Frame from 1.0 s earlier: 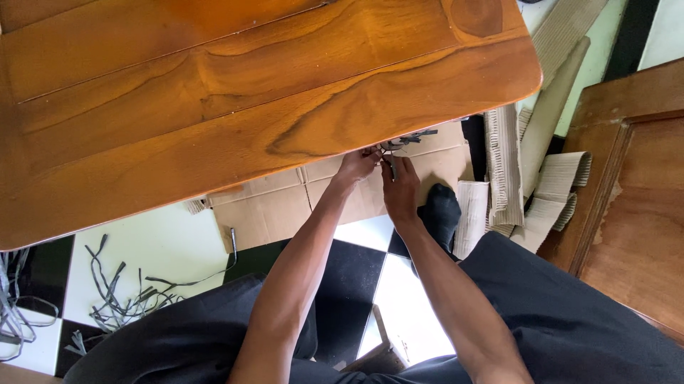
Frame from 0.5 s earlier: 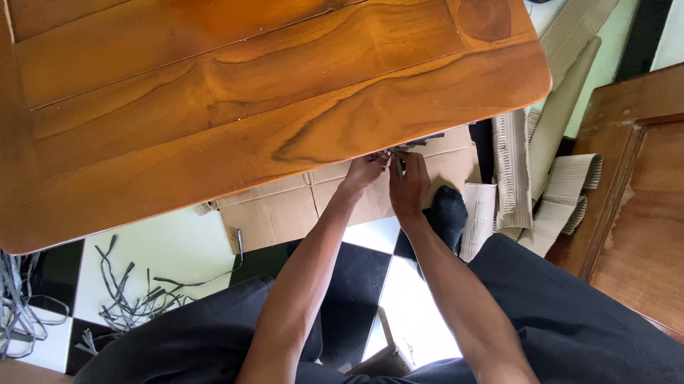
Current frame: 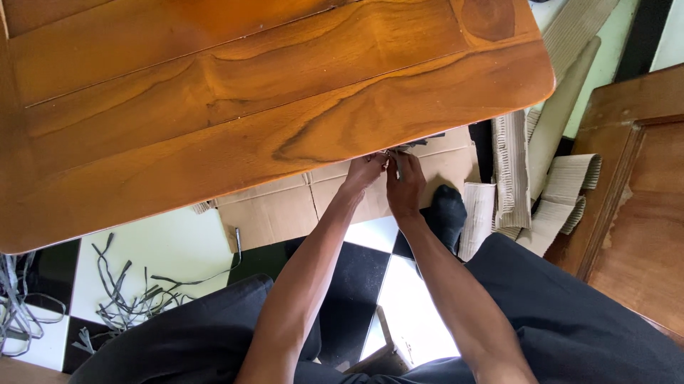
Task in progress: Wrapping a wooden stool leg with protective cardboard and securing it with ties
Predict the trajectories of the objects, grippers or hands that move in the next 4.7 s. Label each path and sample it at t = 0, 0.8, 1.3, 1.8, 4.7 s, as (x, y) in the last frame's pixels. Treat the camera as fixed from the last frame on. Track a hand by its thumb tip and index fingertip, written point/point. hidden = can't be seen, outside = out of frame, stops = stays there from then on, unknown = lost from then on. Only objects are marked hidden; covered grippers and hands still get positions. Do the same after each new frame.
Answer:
left hand: (386, 158)/(386, 160) (384, 159)/(384, 152) (378, 151)/(374, 159) (374, 172)/(375, 169) outside
right hand: (391, 158)/(389, 157) (392, 154)/(390, 159) (404, 155)/(398, 156) (402, 202)/(402, 205) outside

